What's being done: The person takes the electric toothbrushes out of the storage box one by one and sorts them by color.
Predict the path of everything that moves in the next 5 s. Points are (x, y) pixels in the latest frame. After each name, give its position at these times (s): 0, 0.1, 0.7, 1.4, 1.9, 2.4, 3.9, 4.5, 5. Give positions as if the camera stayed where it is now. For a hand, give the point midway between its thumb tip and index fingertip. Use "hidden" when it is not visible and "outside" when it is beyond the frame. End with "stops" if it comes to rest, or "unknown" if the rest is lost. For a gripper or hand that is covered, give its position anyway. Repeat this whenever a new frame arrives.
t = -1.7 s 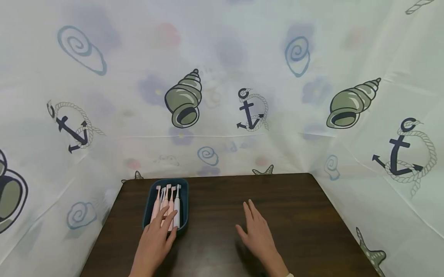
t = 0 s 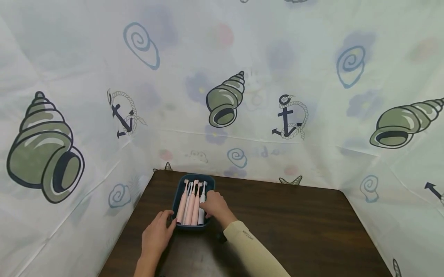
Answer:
white electric toothbrush: (202, 205) (202, 205) (202, 206) (200, 206) (198, 203) (200, 196) (233, 176) (234, 180) (233, 182)
right hand: (198, 203) (198, 203) (197, 202) (193, 207) (191, 204) (194, 195) (226, 170) (227, 176) (227, 177)

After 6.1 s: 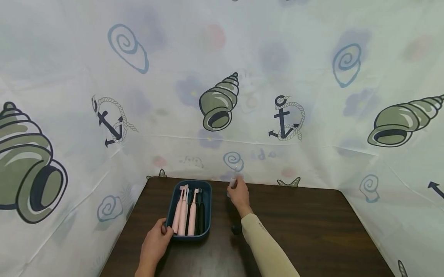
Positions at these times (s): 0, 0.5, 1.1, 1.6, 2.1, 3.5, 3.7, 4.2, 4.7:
right hand: (224, 184) (225, 185) (225, 184) (227, 183) (229, 181) (190, 211) (190, 213) (190, 217) (188, 220)

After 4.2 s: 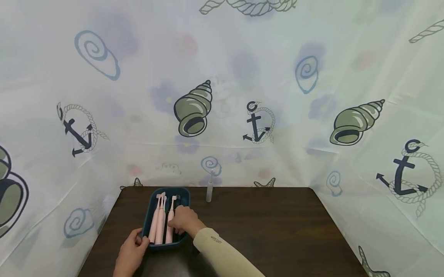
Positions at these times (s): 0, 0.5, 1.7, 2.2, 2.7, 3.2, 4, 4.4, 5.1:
pink electric toothbrush: (171, 221) (170, 223) (168, 220) (169, 215) (173, 206) (179, 194) (203, 183) (213, 182) (229, 188)
right hand: (167, 224) (165, 228) (161, 232) (164, 222) (168, 214) (174, 201) (196, 191) (206, 190) (221, 193)

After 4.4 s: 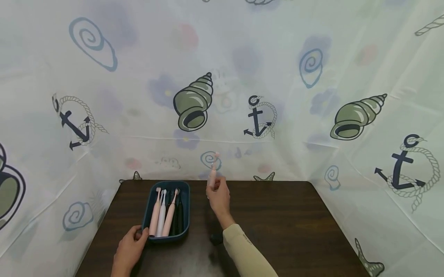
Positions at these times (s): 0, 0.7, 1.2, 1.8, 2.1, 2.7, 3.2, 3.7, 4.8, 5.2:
pink electric toothbrush: (213, 176) (229, 182) stops
right hand: (206, 183) (221, 187) (222, 185) (223, 184) (222, 185) (223, 188) (223, 192) (213, 193) (168, 200) (160, 203)

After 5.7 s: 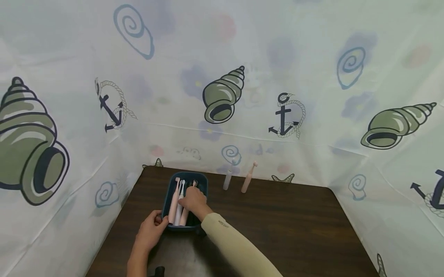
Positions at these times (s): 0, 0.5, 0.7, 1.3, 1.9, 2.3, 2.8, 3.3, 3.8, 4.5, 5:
white electric toothbrush: (180, 205) (180, 206) (179, 205) (178, 206) (177, 203) (178, 204) (176, 204) (176, 204) (181, 197) (199, 185) (213, 184)
right hand: (178, 201) (177, 201) (177, 200) (174, 200) (172, 195) (170, 200) (169, 208) (169, 206) (175, 197) (192, 185) (206, 182)

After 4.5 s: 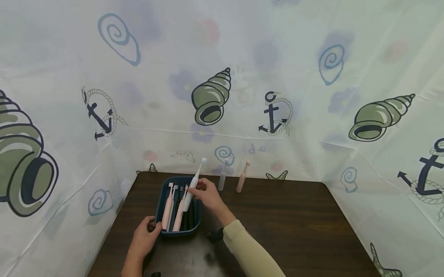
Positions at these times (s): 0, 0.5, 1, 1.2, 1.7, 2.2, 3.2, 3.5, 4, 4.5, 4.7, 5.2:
white electric toothbrush: (192, 187) (206, 185) (221, 183) (222, 183) (223, 187) stops
right hand: (186, 187) (200, 183) (213, 184) (216, 185) (217, 187) (216, 187) (220, 193) (216, 199) (199, 199) (182, 198) (178, 201) (173, 210)

